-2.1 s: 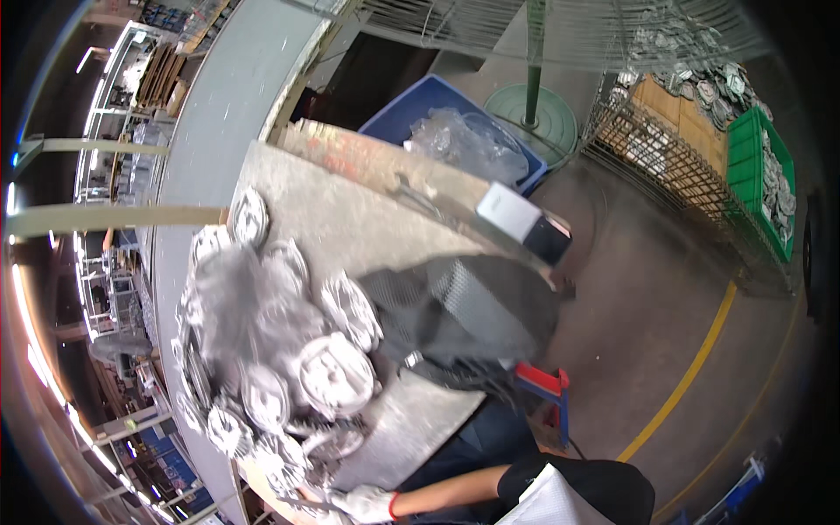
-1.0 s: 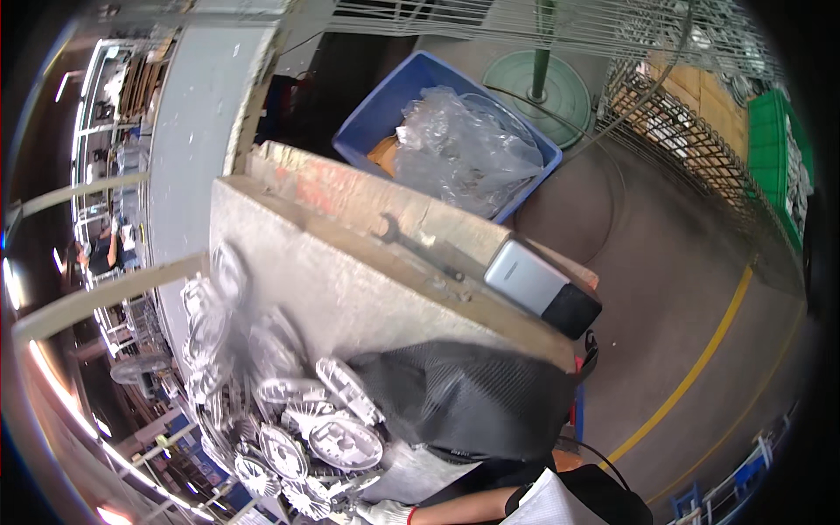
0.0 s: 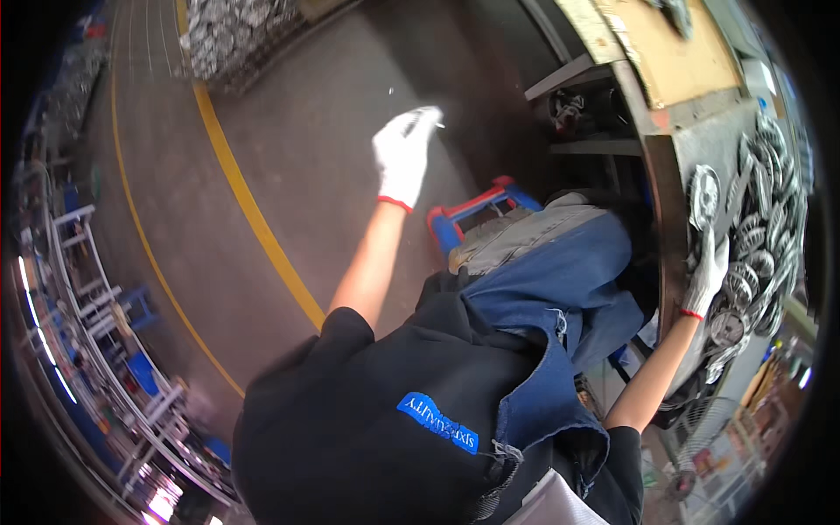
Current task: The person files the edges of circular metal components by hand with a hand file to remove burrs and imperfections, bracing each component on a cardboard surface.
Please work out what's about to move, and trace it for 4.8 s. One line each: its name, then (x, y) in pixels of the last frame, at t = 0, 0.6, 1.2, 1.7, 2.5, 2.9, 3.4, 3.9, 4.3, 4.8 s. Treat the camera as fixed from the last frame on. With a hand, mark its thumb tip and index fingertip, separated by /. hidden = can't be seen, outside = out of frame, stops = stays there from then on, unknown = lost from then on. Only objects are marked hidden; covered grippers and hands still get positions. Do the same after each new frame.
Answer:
flat metal hand file: (730, 203) (730, 215) (721, 207) (791, 291) (783, 215) (692, 279) (739, 257) (708, 233) (705, 229) (716, 190)
round cast metal component: (705, 197) (705, 197) (691, 191) (691, 200) (691, 197) (695, 206) (694, 205) (687, 202) (682, 199) (686, 205)
left hand: (439, 115)/(439, 114) (493, 117)/(490, 114) (695, 175)/(697, 161) (701, 191)/(701, 178) (696, 201)/(701, 195) (703, 213)/(707, 207) (704, 216)/(705, 212) (696, 212)/(698, 206) (692, 208)/(696, 202) (697, 217)/(701, 215)
right hand: (711, 228)/(717, 223) (709, 239)/(718, 241) (705, 247)/(700, 239) (766, 316)/(769, 292) (753, 262)/(745, 254) (665, 314)/(659, 308) (703, 290)/(706, 295) (688, 277)/(693, 284) (682, 272)/(688, 278) (689, 213)/(687, 219)

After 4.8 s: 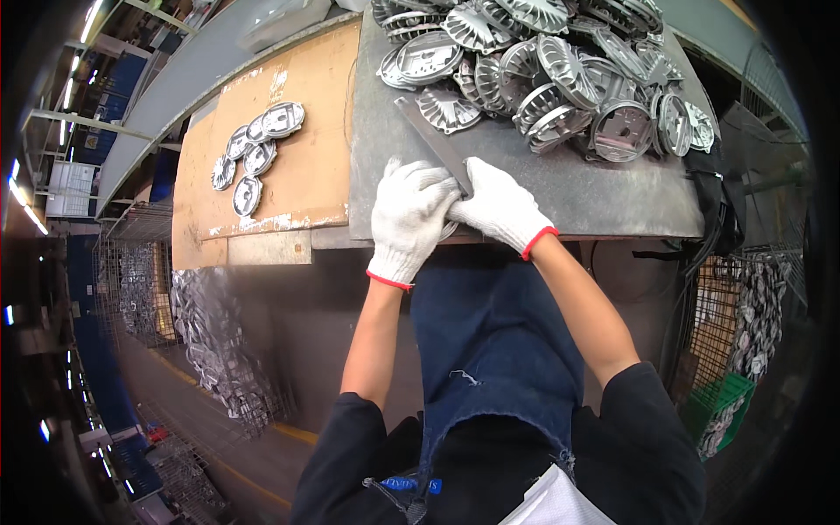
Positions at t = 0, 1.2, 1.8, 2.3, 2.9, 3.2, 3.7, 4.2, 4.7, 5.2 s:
flat metal hand file: (434, 144) (431, 141) (506, 115) (626, 128) (607, 118) (603, 119) (602, 124) (467, 157) (471, 109) (460, 175)
round cast metal component: (433, 214) (429, 229) (289, 100) stops
round cast metal component: (568, 72) (568, 72) (568, 72) (571, 61) (446, 208) (446, 209) (447, 208) (439, 205) stops
left hand: (451, 196)/(452, 186) (421, 210)/(420, 221) (468, 101)/(466, 93) (591, 68)/(579, 83) (429, 255)/(425, 249) (420, 173)/(419, 170) (426, 171)/(419, 169) (429, 165)/(424, 158) (441, 167)/(435, 156) (446, 170)/(441, 160)
right hand: (446, 207)/(470, 187) (441, 221)/(467, 181) (492, 196)/(501, 182) (577, 170)/(585, 164) (565, 175)/(577, 177) (563, 175)/(575, 177) (557, 185)/(571, 186) (453, 229)/(462, 221) (488, 205)/(512, 192) (499, 226)/(523, 207)

